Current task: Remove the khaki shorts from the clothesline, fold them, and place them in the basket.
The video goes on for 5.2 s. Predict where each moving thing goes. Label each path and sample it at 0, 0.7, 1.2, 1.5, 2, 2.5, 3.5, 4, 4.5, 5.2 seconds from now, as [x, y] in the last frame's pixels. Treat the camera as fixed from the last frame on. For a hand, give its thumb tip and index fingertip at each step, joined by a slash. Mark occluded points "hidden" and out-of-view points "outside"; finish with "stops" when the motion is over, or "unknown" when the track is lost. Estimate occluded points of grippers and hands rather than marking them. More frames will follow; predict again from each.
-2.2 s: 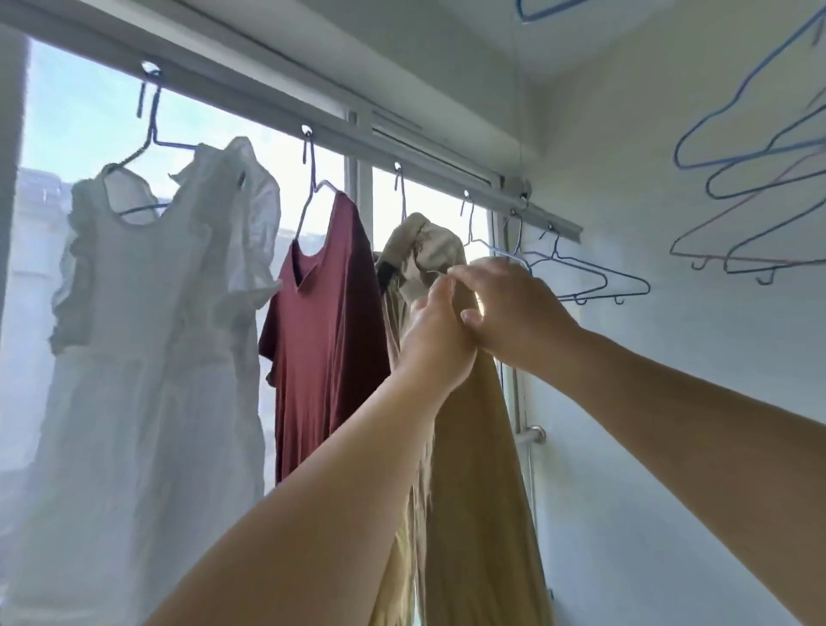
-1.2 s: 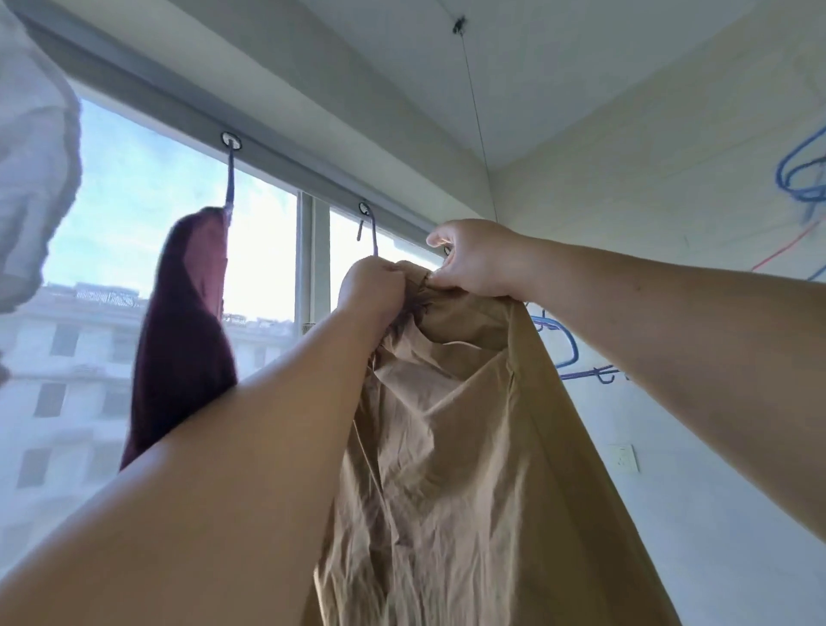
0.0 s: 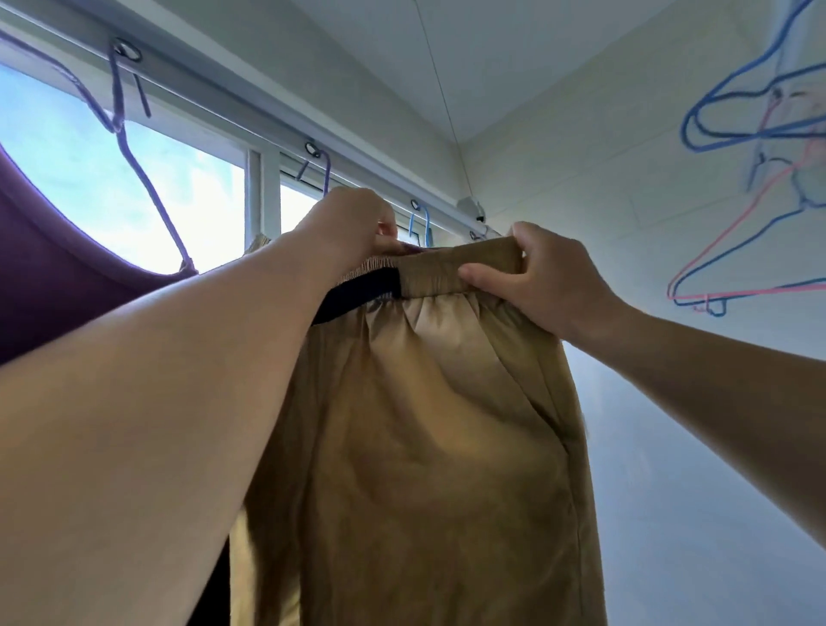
khaki shorts: [426, 452] [425, 491] outside outside outside outside hidden hidden hidden hidden
left hand: [407, 246]/[393, 237] [377, 226]/[381, 177] [348, 437]/[359, 412] outside/[443, 619] outside outside unknown
right hand: [456, 267]/[502, 266] [470, 322]/[507, 335] [410, 474]/[433, 462] outside/[454, 612] outside outside unknown

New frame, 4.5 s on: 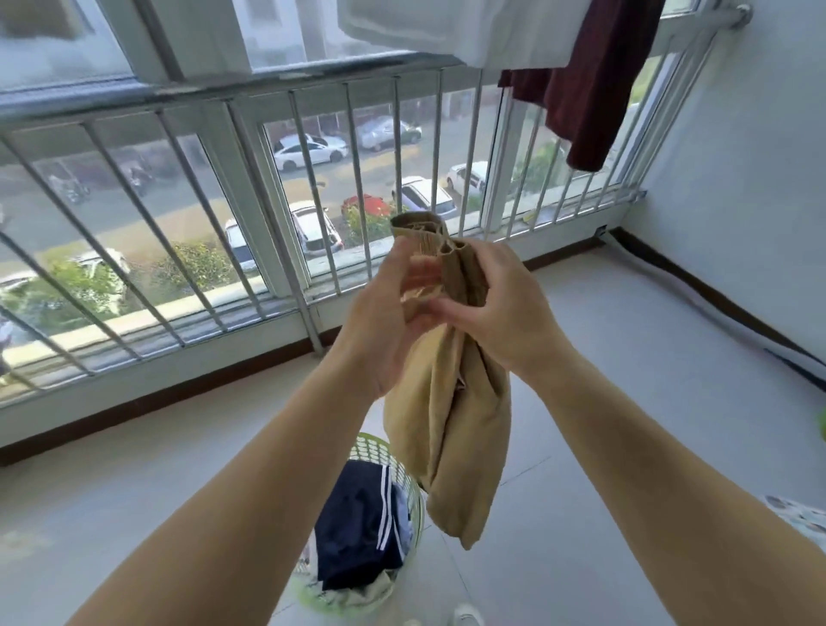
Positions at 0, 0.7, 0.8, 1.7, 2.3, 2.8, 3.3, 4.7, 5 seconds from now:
khaki shorts: [449, 387] [457, 278] [450, 277] [347, 310] [237, 350] [169, 337] [218, 438] [320, 475] [336, 511]
left hand: [408, 241]/[454, 268] [386, 214]/[370, 181] [390, 205]/[363, 174] [270, 194]/[224, 136] [195, 257]/[162, 213] [166, 288]/[137, 248] [211, 428]/[211, 386] [313, 435]/[310, 417] [318, 502]/[324, 491]
right hand: [429, 297]/[440, 248] [474, 168]/[464, 122] [461, 202]/[451, 169] [358, 127]/[342, 112] [296, 269]/[288, 238] [271, 274]/[270, 258] [314, 409]/[296, 396] [344, 426]/[342, 422] [359, 486]/[343, 482]

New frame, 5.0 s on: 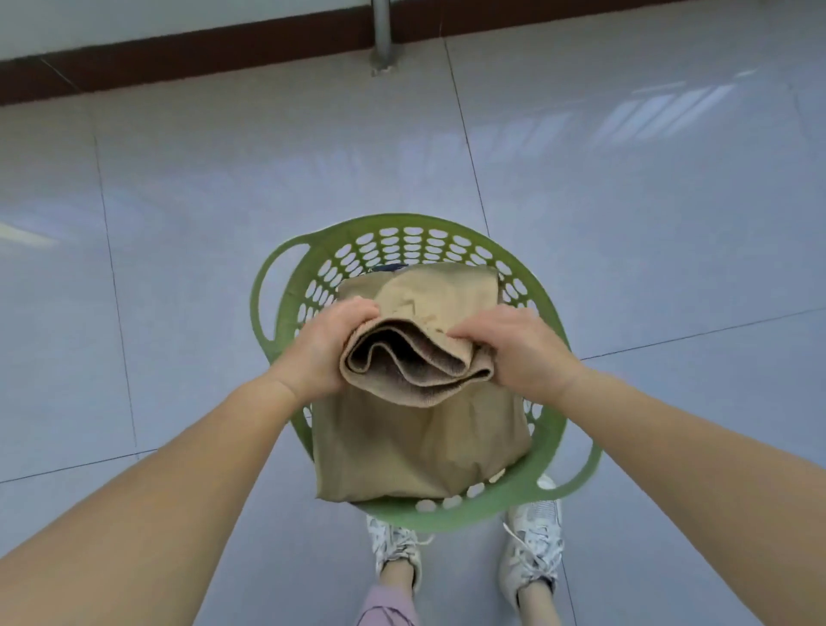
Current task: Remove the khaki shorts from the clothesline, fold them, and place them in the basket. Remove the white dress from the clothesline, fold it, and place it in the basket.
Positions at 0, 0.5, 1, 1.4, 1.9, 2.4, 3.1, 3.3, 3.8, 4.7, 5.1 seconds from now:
khaki shorts: [419, 387] [420, 380] [557, 485] stops
left hand: [384, 358]/[398, 339] [353, 421]/[392, 384] [493, 314]/[565, 192] unknown
right hand: [474, 353]/[439, 335] [500, 416]/[454, 398] [785, 308]/[630, 233] unknown

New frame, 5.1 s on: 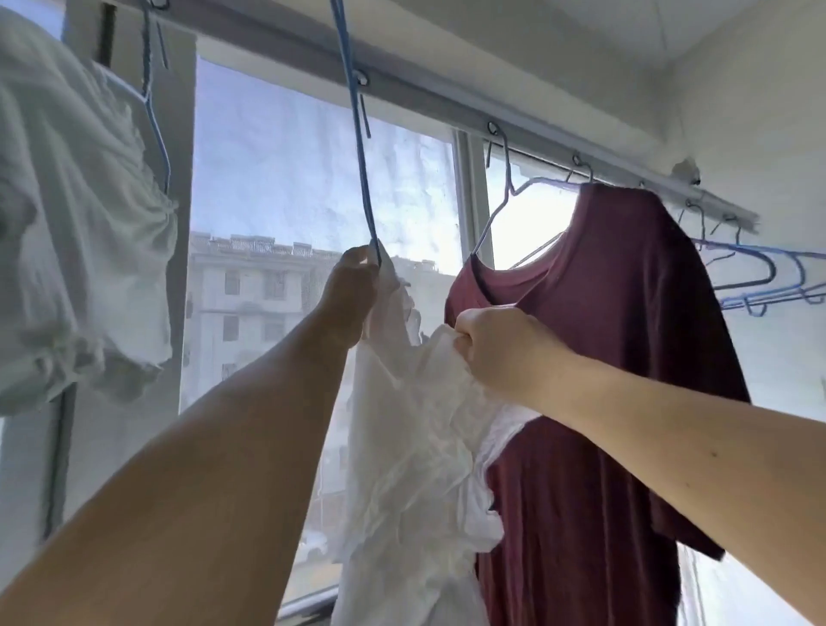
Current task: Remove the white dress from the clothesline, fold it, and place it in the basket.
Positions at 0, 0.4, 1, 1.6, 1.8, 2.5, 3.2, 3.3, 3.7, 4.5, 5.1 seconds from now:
white ruffled dress: [419, 458] [405, 498] [407, 525] [448, 511] [480, 561] outside outside outside hidden hidden hidden
left hand: [382, 269]/[387, 252] [361, 291]/[374, 320] [354, 266]/[364, 254] [400, 283]/[399, 293] [380, 366]/[373, 378] outside outside unknown
right hand: [474, 338]/[469, 348] [474, 372]/[467, 376] [499, 371]/[494, 378] [522, 351]/[513, 361] [489, 376]/[496, 387] outside outside outside unknown

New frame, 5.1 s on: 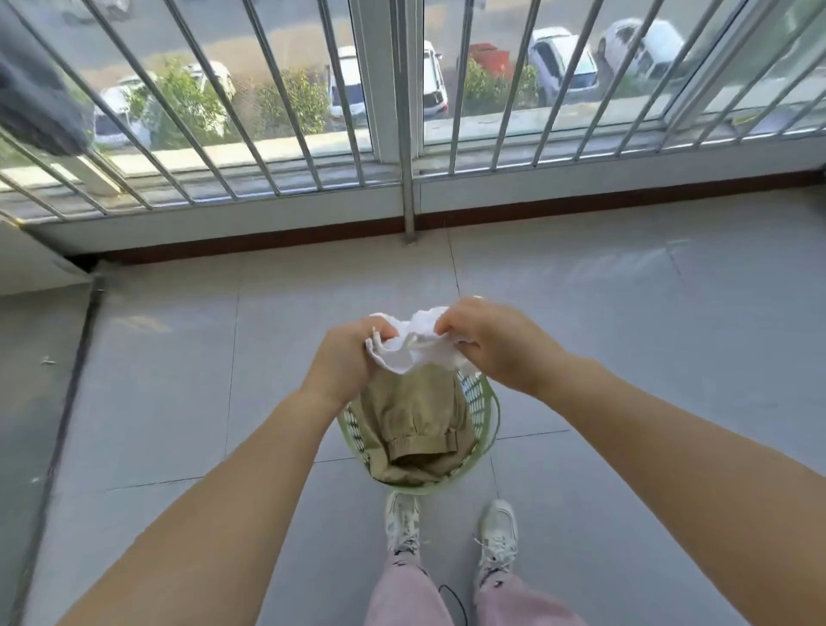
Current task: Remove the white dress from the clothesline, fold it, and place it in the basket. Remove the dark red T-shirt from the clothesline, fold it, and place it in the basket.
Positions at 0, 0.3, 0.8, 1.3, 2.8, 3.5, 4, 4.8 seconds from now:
white ruffled dress: [417, 345] [393, 388] [389, 386] [397, 381] hidden hidden hidden hidden
left hand: [383, 350]/[395, 353] [377, 452]/[389, 449] [371, 406]/[377, 405] [374, 377]/[371, 348] unknown
right hand: [458, 329]/[442, 329] [437, 441]/[420, 437] [417, 393]/[405, 385] [429, 373]/[416, 352] unknown

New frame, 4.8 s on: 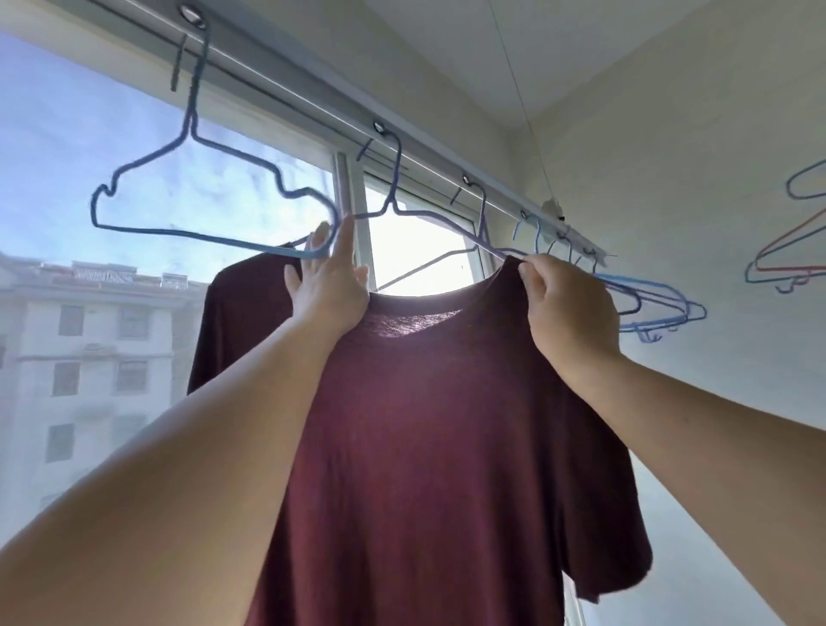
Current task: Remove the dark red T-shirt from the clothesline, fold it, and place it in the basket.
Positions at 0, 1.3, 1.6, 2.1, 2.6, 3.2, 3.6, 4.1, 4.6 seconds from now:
dark red T-shirt: [432, 439] [376, 501] [373, 503] [386, 508] [410, 525] outside outside hidden hidden
left hand: [357, 263]/[345, 208] [424, 350]/[428, 330] [470, 349]/[483, 335] [450, 354]/[477, 347] [434, 343]/[470, 310] [401, 601]/[419, 552] outside outside unknown
right hand: [530, 257]/[527, 283] [532, 372]/[511, 377] [508, 355]/[493, 378] [507, 377]/[507, 389] [501, 395]/[515, 400] [415, 591]/[420, 574] outside outside unknown

